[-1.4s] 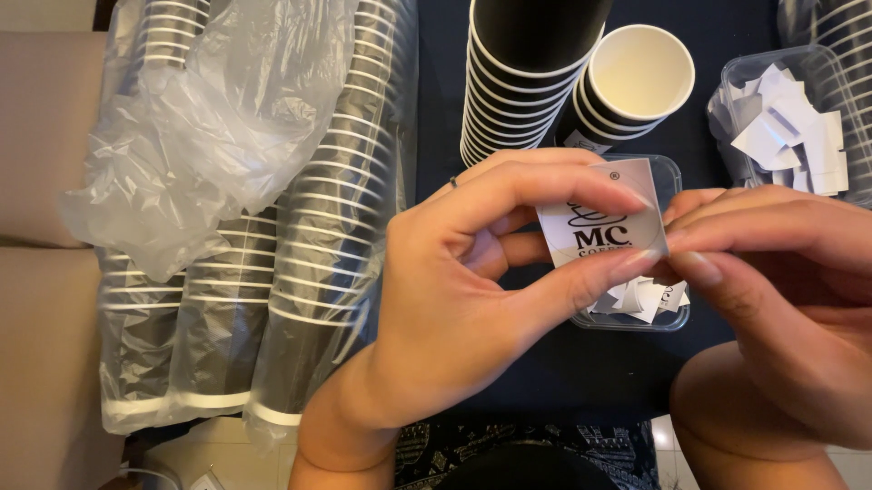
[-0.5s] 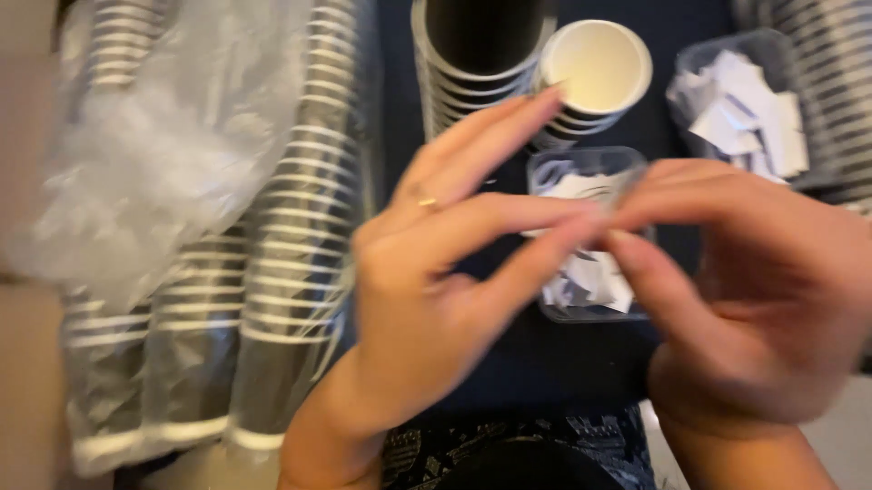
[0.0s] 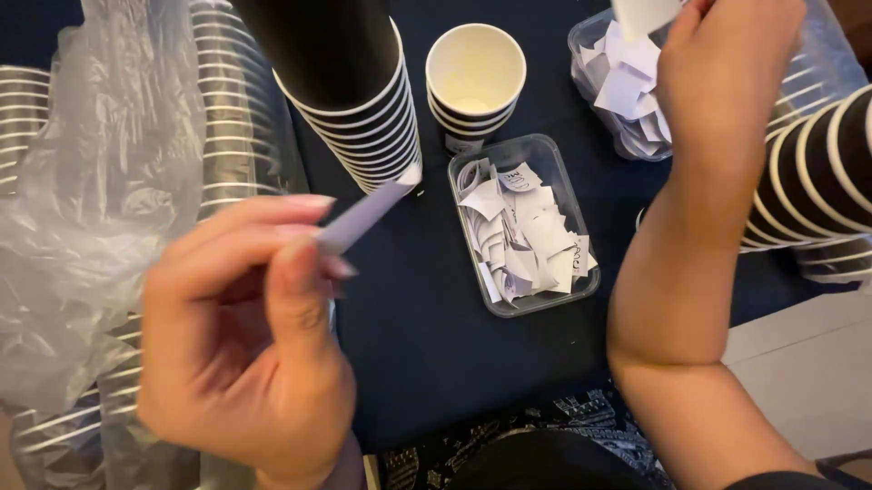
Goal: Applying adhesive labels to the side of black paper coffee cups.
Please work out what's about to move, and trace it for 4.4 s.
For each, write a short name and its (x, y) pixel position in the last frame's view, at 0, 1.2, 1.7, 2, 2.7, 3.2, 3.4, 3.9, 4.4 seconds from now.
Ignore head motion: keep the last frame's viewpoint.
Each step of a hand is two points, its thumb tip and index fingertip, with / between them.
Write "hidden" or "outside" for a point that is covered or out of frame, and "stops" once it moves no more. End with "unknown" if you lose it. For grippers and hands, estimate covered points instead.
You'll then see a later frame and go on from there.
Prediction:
white MC Coffee logo sticker: (368, 211) hidden hidden hidden (470, 22) outside outside (544, 218) (523, 234)
black paper coffee cup: (316, 34) outside outside (446, 163) (345, 189) (345, 181) (360, 170) (442, 225) (459, 222)
left hand: (292, 237)/(297, 235) (425, 81)/outside (403, 134)/(139, 18) (449, 327)/(348, 104) (391, 359)/(294, 130) (372, 284)/(319, 108) (397, 321)/(278, 98) (408, 227)/(416, 126) (440, 216)/(435, 121)
right hand: (709, 0)/(712, 9) outside outside (510, 274)/(652, 94) (490, 192)/(470, 148) (486, 237)/(575, 21) (512, 181)/(501, 32) (588, 185)/(596, 182) (552, 207)/(569, 208)

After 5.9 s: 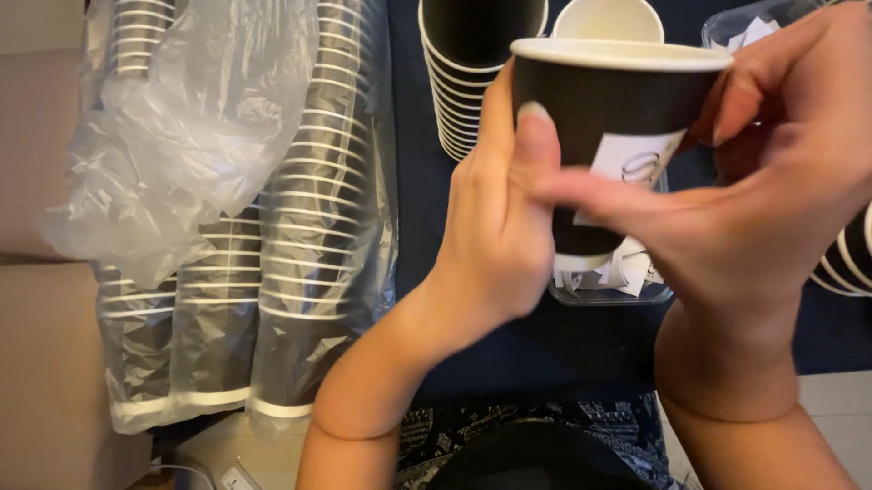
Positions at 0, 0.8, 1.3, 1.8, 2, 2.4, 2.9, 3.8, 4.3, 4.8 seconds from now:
white MC Coffee logo sticker: (629, 174) (609, 139) (630, 172) (611, 32) hidden hidden hidden hidden hidden hidden
black paper coffee cup: (609, 150) (590, 129) (620, 146) (642, 14) (615, 22) stops
white MC Coffee logo sticker: hidden hidden hidden hidden hidden (614, 126) (614, 101) (582, 106) (550, 137) (559, 139)
left hand: (529, 116)/(533, 39) (527, 83)/(556, 50) (546, 102)/(575, 38) (580, 136)/(579, 80) (563, 186)/(576, 169) (598, 129)/(602, 96) (599, 156)/(615, 125) (570, 167)/(535, 178) (582, 183)/(576, 135) (593, 201)/(580, 137)
right hand: (540, 172)/(740, 135) (543, 124)/(704, 82) (671, 110)/outside outside (600, 26)/outside (707, 45)/(722, 29) (651, 87)/(672, 80) (612, 151)/(634, 141) (637, 161)/(644, 149) (650, 170)/(654, 165)

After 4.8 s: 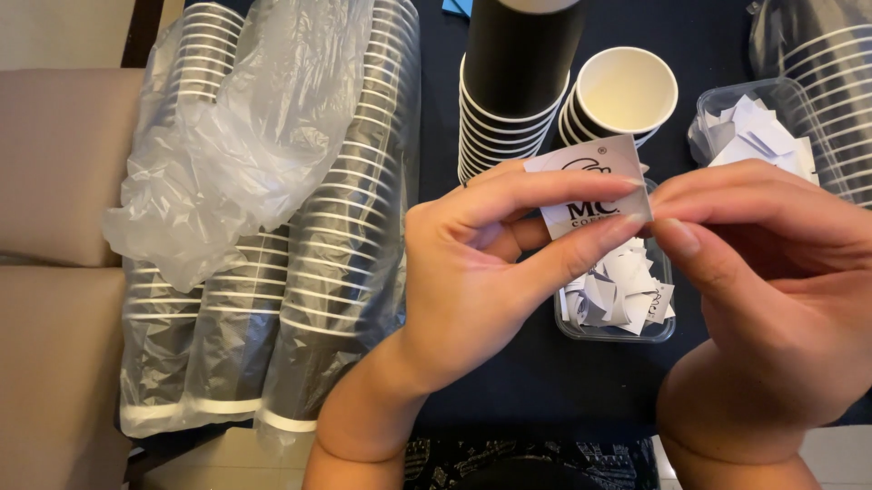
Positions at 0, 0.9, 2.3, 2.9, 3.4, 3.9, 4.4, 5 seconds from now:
white MC Coffee logo sticker: (590, 186) (594, 189) (595, 189) (629, 181) (608, 187) (656, 170) (730, 62) (788, 44)
black paper coffee cup: (523, 48) (523, 48) (523, 48) (523, 48) (523, 48) (523, 48) (523, 48) (555, 92)
white sticker backing paper: hidden hidden hidden (666, 167) (821, 91) hidden hidden hidden
left hand: (623, 237)/(614, 186) (628, 241)/(622, 190) (631, 234)/(625, 186) (631, 208)/(625, 198) (544, 200)/(521, 205) (613, 231)/(599, 213) (579, 152)/(471, 41) (549, 122)/(451, 23)
right hand: (664, 217)/(667, 214) (655, 213)/(667, 216) (655, 203)/(668, 214) (661, 204)/(666, 214) outside outside/(749, 110) (744, 75)/(762, 71) unknown

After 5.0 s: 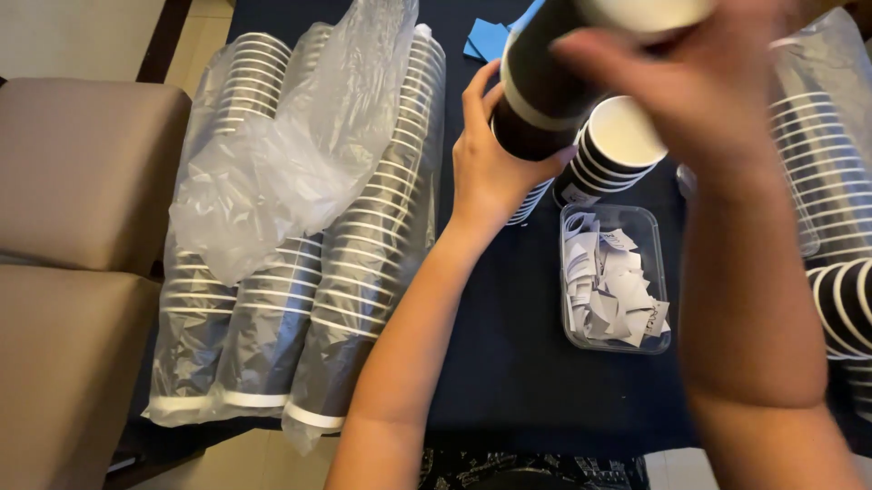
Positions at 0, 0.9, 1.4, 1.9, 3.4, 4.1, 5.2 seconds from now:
white MC Coffee logo sticker: (773, 98) (853, 79) (831, 250) (671, 260) (651, 229) (660, 228) hidden
black paper coffee cup: (592, 115) (637, 187) (636, 196) (665, 215) (631, 198) (639, 193) (648, 125)
left hand: (571, 151)/(492, 65) (642, 312)/(595, 153) (658, 204)/(601, 116) (682, 238)/(596, 109) (626, 199)/(573, 120) (645, 189)/(603, 114) (573, 163)/(527, 82)

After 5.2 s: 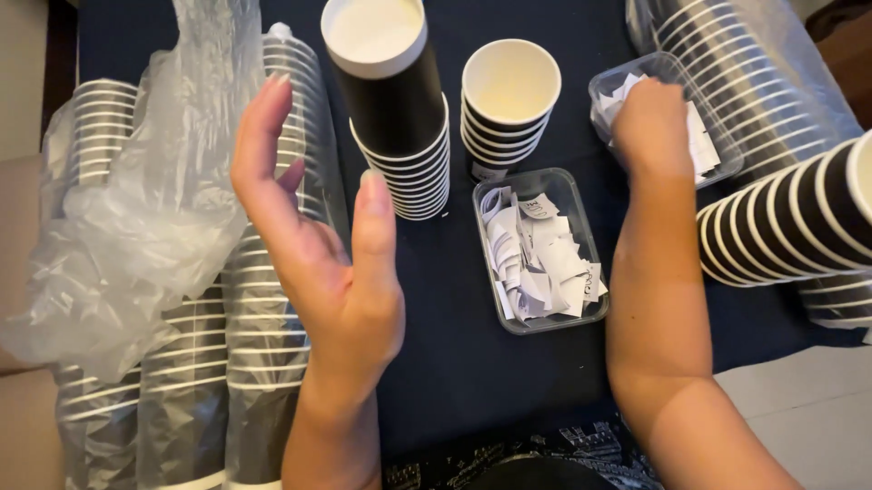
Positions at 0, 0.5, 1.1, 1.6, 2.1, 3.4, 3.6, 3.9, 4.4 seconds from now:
white MC Coffee logo sticker: hidden hidden hidden (504, 212) (493, 230) (461, 220) (462, 220) stops
left hand: (367, 183)/(277, 98) (385, 201)/(315, 110) (373, 216)/(335, 130) (483, 215)/(499, 171) (491, 252)/(487, 220) (479, 268)/(437, 207) (479, 268)/(437, 207) (482, 270)/(439, 208) (489, 274)/(450, 208)
right hand: (633, 110)/(642, 109) (586, 148)/(587, 146) (551, 202)/(544, 202) (548, 223)/(545, 211) (565, 221)/(561, 198) (537, 238)/(535, 228) (537, 240)/(536, 230) (537, 236)/(537, 230) (546, 245)/(545, 234)

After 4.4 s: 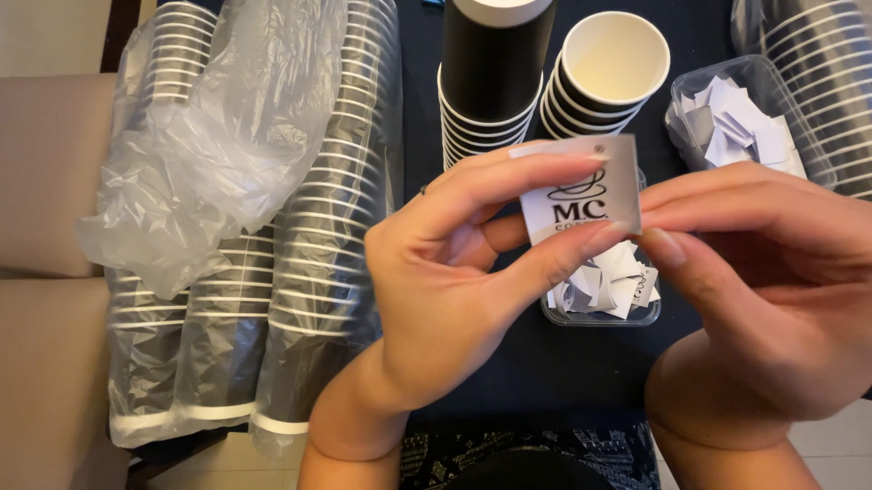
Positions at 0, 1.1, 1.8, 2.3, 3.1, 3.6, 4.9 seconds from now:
white MC Coffee logo sticker: (579, 191) (519, 185) (585, 166) (609, 140) hidden hidden (624, 250)
black paper coffee cup: (495, 49) (495, 49) (495, 49) (495, 49) (565, 97) (626, 139) (578, 203)
white sticker backing paper: hidden (820, 54) (743, 92) hidden hidden hidden hidden
left hand: (607, 248)/(579, 171) (474, 215)/(428, 206) (573, 230)/(486, 183) (606, 213)/(561, 191) (514, 127)/(414, 32) (595, 281)/(577, 127) (554, 273)/(497, 71)
right hand: (649, 232)/(651, 221) (814, 59)/(797, 71) (768, 60)/(773, 65) (648, 174)/(634, 154) unknown

